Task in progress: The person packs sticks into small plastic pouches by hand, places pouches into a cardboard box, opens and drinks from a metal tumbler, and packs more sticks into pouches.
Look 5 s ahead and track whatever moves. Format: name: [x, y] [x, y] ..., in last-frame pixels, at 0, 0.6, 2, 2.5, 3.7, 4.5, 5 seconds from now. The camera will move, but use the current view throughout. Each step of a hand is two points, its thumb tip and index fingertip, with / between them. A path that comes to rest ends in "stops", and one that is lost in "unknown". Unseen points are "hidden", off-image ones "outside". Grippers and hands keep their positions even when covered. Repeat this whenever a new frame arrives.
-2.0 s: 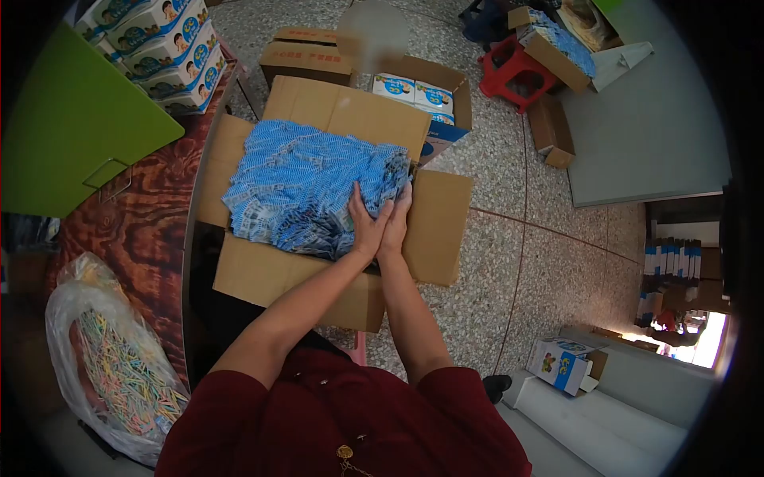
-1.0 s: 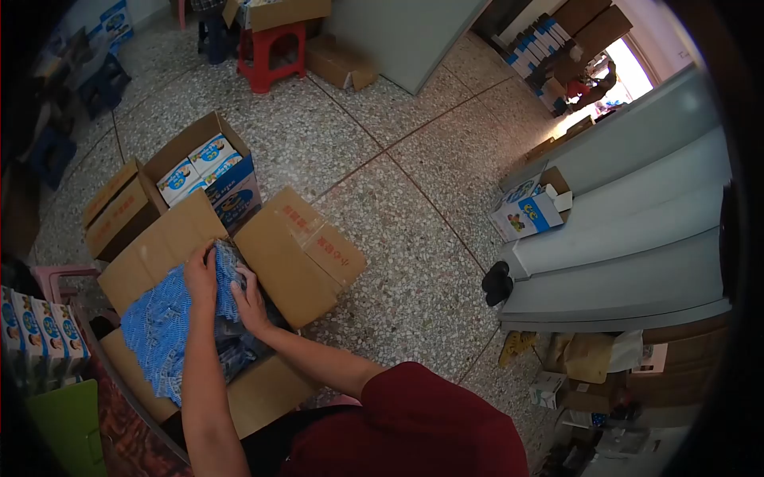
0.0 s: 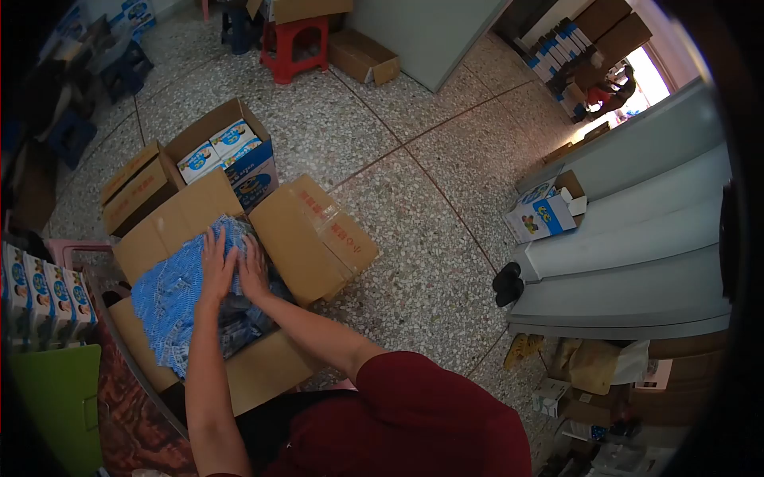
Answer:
left hand: [234, 251]/[222, 229] [217, 396]/[215, 386] outside/[262, 476] outside outside outside outside
right hand: [237, 253]/[245, 236] [220, 224]/[213, 215] [227, 255]/[249, 231] [181, 476]/[171, 475] outside outside outside

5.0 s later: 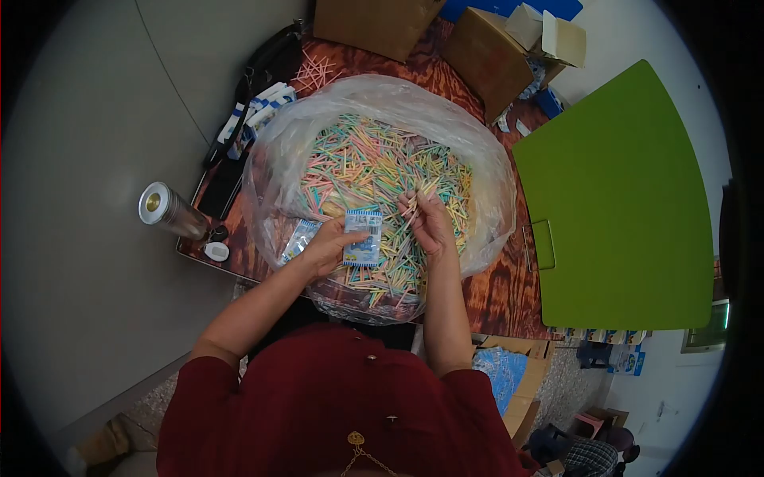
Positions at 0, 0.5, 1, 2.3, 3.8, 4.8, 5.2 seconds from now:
metal tumbler: [178, 215] [178, 215] [178, 215] [206, 238] outside outside outside
silver tumbler lid with gold center: [154, 203] [154, 203] [154, 203] [186, 215] hidden hidden hidden
small blue-printed plastic pouch: [363, 236] [368, 234] [334, 228] [334, 228] hidden hidden hidden
bunch of pastel sticks: [419, 200] [424, 197] [388, 185] hidden hidden hidden hidden
left hand: [368, 235]/[372, 225] [373, 242]/[361, 226] [230, 220]/[186, 211] [230, 234]/[208, 177] unknown
right hand: [420, 193]/[414, 188] [426, 190]/[413, 192] [379, 187]/[389, 172] [188, 258]/[177, 202] [406, 270]/[428, 217] [395, 270]/[415, 216] [394, 270]/[413, 214]

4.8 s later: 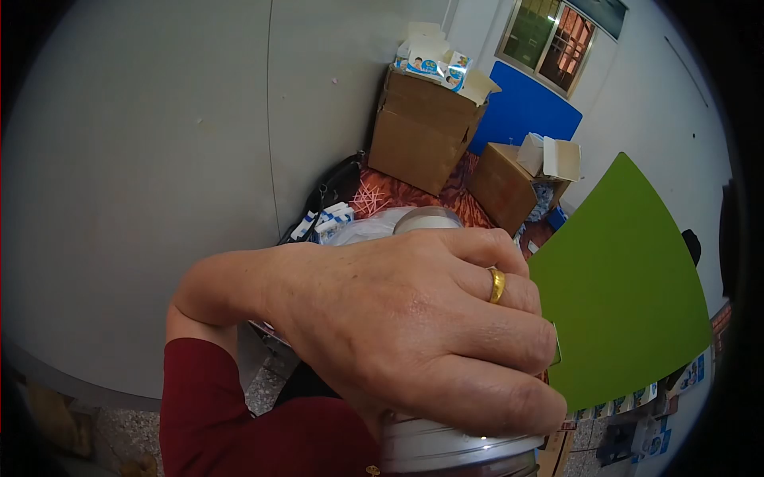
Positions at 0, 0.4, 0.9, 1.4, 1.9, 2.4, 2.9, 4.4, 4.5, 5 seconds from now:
metal tumbler: [448, 352] [446, 345] [443, 348] [438, 347] [439, 349] [444, 339] [429, 344] [325, 302] [319, 301] [243, 276]
silver tumbler lid with gold center: hidden hidden hidden hidden hidden hidden hidden [356, 283] [344, 281] [237, 255]
left hand: [442, 441]/[552, 429] [444, 452]/[549, 423] [446, 444]/[539, 421] [441, 444]/[536, 425] [439, 452]/[542, 436] [448, 437]/[557, 436] [430, 377]/[481, 330] [355, 312]/[340, 274] [345, 308]/[328, 272] [259, 271]/[239, 257]
right hand: [422, 337]/[438, 299] [422, 337]/[437, 298] [420, 338]/[434, 299] [417, 337]/[430, 298] [415, 334]/[428, 293] [417, 319]/[429, 276] unknown

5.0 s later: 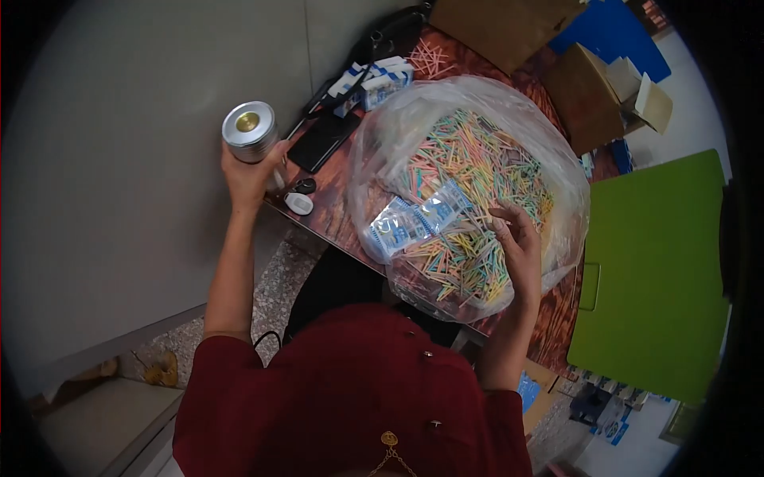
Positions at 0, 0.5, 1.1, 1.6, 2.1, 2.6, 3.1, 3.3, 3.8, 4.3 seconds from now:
small blue-printed plastic pouch: [443, 207] [443, 207] [453, 207] [459, 223] [437, 207] [437, 216] [424, 212] [427, 212] [453, 234] [469, 237]
bunch of pastel sticks: hidden hidden hidden hidden hidden hidden hidden [499, 174] [509, 209] [525, 226]
left hand: [283, 143]/[252, 125] [289, 147]/[258, 130] [273, 172]/[253, 162] [452, 227]/[448, 217] [431, 210]/[429, 203] [437, 216]/[437, 211] [428, 213]/[433, 205] [428, 214]/[434, 209] [455, 234]/[460, 224] [475, 244]/[472, 229]
right hand: [495, 222]/[499, 202] [508, 249]/[510, 237] [465, 203]/[474, 200] [478, 221]/[477, 215] [478, 179]/[486, 170] [472, 184]/[482, 178] [483, 186]/[492, 181] [492, 183]/[498, 177] [518, 201]/[512, 193] [541, 219]/[533, 217]

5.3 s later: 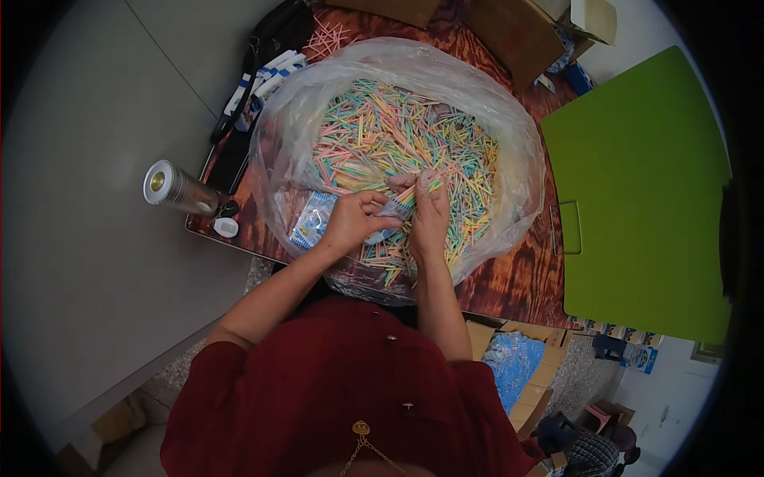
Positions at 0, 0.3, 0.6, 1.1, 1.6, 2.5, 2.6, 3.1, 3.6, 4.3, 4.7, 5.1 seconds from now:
small blue-printed plastic pouch: [388, 218] [386, 216] [387, 213] [395, 215] [391, 211] [397, 212] [402, 213] [419, 222] [517, 272] [524, 279] stops
small blue-printed plastic pouch: hidden hidden hidden hidden hidden hidden hidden [342, 224] [342, 224] [332, 224] [333, 218] [352, 193]
bunch of pastel sticks: [412, 193] [392, 200] hidden hidden hidden hidden hidden hidden hidden hidden hidden hidden
bunch of pastel sticks: hidden hidden [452, 187] [434, 181] [417, 192] hidden hidden hidden hidden hidden hidden hidden
left hand: [395, 224]/[383, 204] [394, 218]/[391, 201] [385, 201]/[393, 196] [394, 213]/[399, 197] [394, 219]/[389, 196] [395, 202]/[399, 197] [397, 203]/[402, 198] [425, 229]/[421, 213] [390, 232]/[390, 216] [325, 211]/[315, 205] [327, 204]/[325, 194] [340, 181]/[349, 174]
right hand: [423, 177]/[414, 175] [414, 181]/[400, 174] [461, 181]/[444, 175] [452, 172]/[434, 170] [443, 177]/[427, 173] [426, 198]/[418, 191] [424, 204]/[423, 198] [443, 219]/[449, 203] [530, 265]/[531, 259] [416, 169]/[414, 162] [423, 168]/[431, 163] [440, 162]/[436, 165]

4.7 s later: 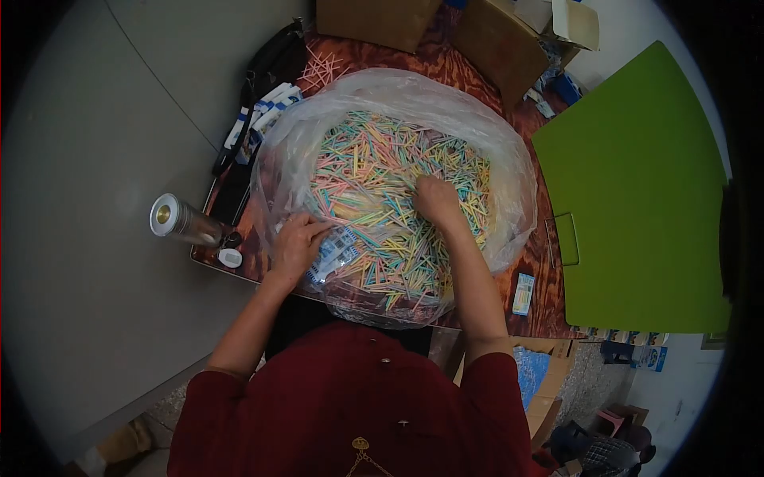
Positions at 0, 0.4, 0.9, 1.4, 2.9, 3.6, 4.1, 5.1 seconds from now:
small blue-printed plastic pouch: [332, 248] [349, 224] [395, 245] [395, 244] [401, 239] [407, 238] [444, 240] [533, 306]
bunch of pastel sticks: hidden [439, 186] [447, 210] [457, 208] [424, 212] hidden hidden hidden
left hand: [326, 234]/[324, 224] [337, 212]/[345, 204] [396, 236]/[402, 228] [398, 236]/[404, 225] [406, 246]/[405, 228] [411, 229]/[412, 208] [441, 234]/[446, 220] [323, 251]/[318, 230]
right hand: [418, 194]/[425, 188] [433, 187]/[430, 191] [458, 193]/[448, 189] [450, 204]/[453, 194] [433, 213]/[417, 196] [426, 231]/[430, 211] [441, 244]/[442, 234] [519, 255]/[523, 241]

